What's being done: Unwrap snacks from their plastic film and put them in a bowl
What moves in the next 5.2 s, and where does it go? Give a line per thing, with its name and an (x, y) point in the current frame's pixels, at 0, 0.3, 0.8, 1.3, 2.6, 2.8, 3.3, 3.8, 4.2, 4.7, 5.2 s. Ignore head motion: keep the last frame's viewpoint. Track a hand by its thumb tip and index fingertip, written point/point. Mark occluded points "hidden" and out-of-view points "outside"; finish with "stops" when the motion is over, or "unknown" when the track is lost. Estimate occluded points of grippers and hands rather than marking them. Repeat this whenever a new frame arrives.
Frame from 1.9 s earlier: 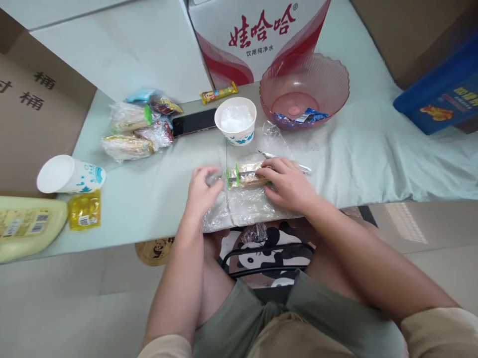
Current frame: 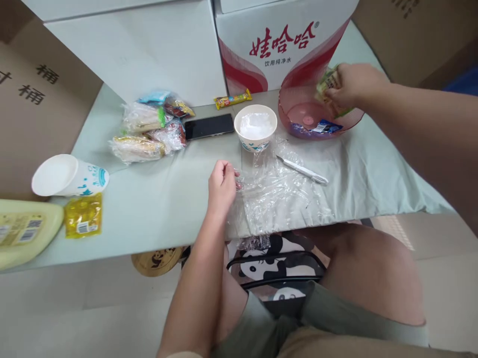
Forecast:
green-edged cracker packets: (329, 86) (330, 89) (317, 104) stops
clear plastic film: (275, 194) (274, 192) (274, 193) (270, 194) (256, 200) (255, 200) (258, 203) (259, 209) (257, 206) (256, 187) (261, 203)
left hand: (230, 164)/(233, 171) (232, 163)/(234, 171) (233, 163)/(234, 171) (230, 162)/(233, 171) (230, 196)/(226, 181) (223, 194)/(222, 195) (220, 197)/(206, 178) (234, 197)/(226, 179) (217, 171)/(233, 168) (245, 187)/(245, 179) (238, 193)/(238, 195)
right hand: (325, 95)/(345, 81) (326, 81)/(347, 65) (309, 96)/(298, 94) (322, 90)/(310, 84) (284, 186)/(279, 184) (289, 182)/(286, 184) (299, 178)/(296, 171) (298, 192)/(289, 177) (265, 202)/(266, 206) (278, 183)/(265, 175) (287, 187)/(271, 182)

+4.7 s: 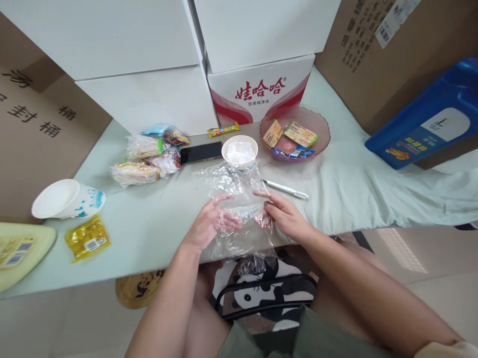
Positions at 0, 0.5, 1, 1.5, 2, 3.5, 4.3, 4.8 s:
clear plastic film: (240, 207) (245, 222) (241, 227) (241, 211) (251, 205) (258, 195) (247, 146) (248, 150)
left hand: (228, 207)/(232, 200) (224, 213)/(225, 214) (227, 206)/(230, 207) (233, 208)/(220, 199) (243, 208)/(235, 198) (258, 196)/(256, 192) (238, 148)/(243, 142) (242, 157)/(246, 147)
right hand: (260, 203)/(250, 195) (267, 206)/(254, 201) (262, 225)/(247, 230) (265, 232)/(247, 218) (261, 205)/(259, 201) (265, 198)/(259, 203) (266, 208)/(262, 209) (262, 211)/(255, 215)

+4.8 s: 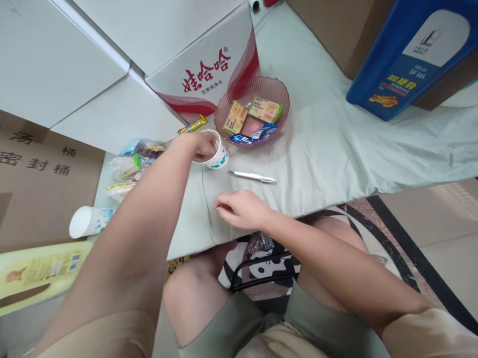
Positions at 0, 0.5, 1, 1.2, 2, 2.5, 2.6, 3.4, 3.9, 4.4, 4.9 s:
red-brown snack packets: (148, 174) (148, 174) (148, 174) (151, 176) (176, 197) (223, 199) (216, 200) (199, 196) (194, 193) (202, 191) (209, 198)
clear plastic film: (147, 175) (147, 175) (147, 175) (151, 177) (176, 197) (219, 201) (216, 200) (202, 194) (198, 191) (203, 191) (210, 196)
silver craft knife: (253, 176) (253, 176) (253, 176) (253, 176) (253, 176) (253, 176) (253, 176) (213, 201) (212, 207) (235, 186) (218, 197)
left hand: (209, 154)/(207, 144) (210, 149)/(210, 150) (141, 174)/(133, 174) (149, 185)/(149, 175) (167, 183)/(174, 182) (218, 211)/(216, 192) (215, 211)/(209, 192) (205, 204)/(190, 191) (193, 199)/(183, 194) (198, 198)/(189, 198) (213, 207)/(206, 199)
right hand: (220, 210)/(217, 214) (221, 211)/(220, 214) (224, 217)/(223, 219) (222, 221)/(224, 223) (216, 219)/(213, 208) (220, 205)/(221, 187) (223, 196)/(224, 183) (219, 204)/(225, 204) (227, 203)/(240, 211) (251, 182)/(253, 180) (234, 196)/(229, 190)

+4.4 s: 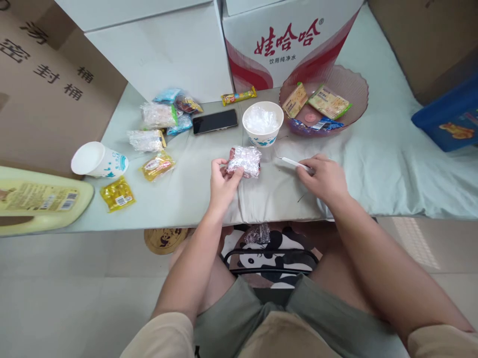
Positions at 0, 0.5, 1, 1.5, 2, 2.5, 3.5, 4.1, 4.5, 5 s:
red-brown snack packets: (244, 162) (249, 171) (260, 181) (260, 180) (261, 174) (263, 168) (260, 176) (257, 183) stops
clear plastic film: (244, 162) (249, 169) (244, 178) (241, 177) (246, 174) (251, 168) (252, 190) (233, 184) (237, 190) (236, 188)
left hand: (243, 167)/(228, 165) (253, 181)/(249, 171) (233, 173)/(232, 172) (229, 170)/(213, 160) (230, 170)/(221, 157) (228, 161)/(221, 166) (232, 179)/(229, 172) (207, 159)/(207, 162) (212, 157)/(211, 159) (206, 162)/(207, 163)
right hand: (299, 167)/(295, 168) (279, 177)/(272, 170) (271, 184)/(261, 165) (281, 175)/(271, 177) (292, 163)/(290, 149) (300, 159)/(297, 161) (285, 179)/(282, 148) (285, 206)/(265, 168) (284, 213)/(262, 176) (283, 214)/(262, 180)

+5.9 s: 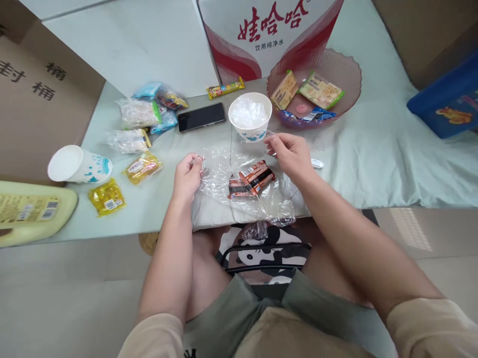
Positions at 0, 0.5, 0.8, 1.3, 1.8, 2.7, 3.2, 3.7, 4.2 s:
right hand: (267, 135)/(265, 147) (289, 123)/(287, 131) (268, 156)/(268, 150) (278, 149)/(291, 143) (288, 139)/(298, 129) (281, 164)/(277, 159) (285, 168)/(278, 163) (285, 169)/(296, 167) (298, 147)/(300, 153)

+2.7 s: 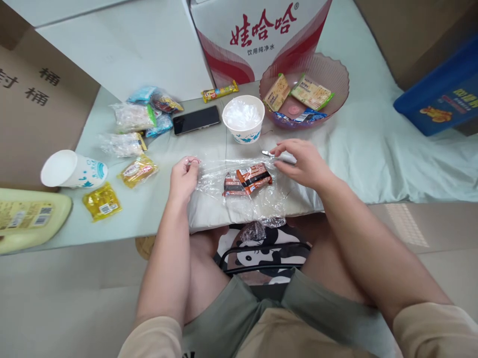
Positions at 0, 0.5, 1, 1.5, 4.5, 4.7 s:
right hand: (275, 164)/(271, 159) (279, 167)/(272, 163) (279, 168)/(289, 166) (288, 147)/(292, 152) (286, 145)/(285, 146) (287, 143)/(285, 145)

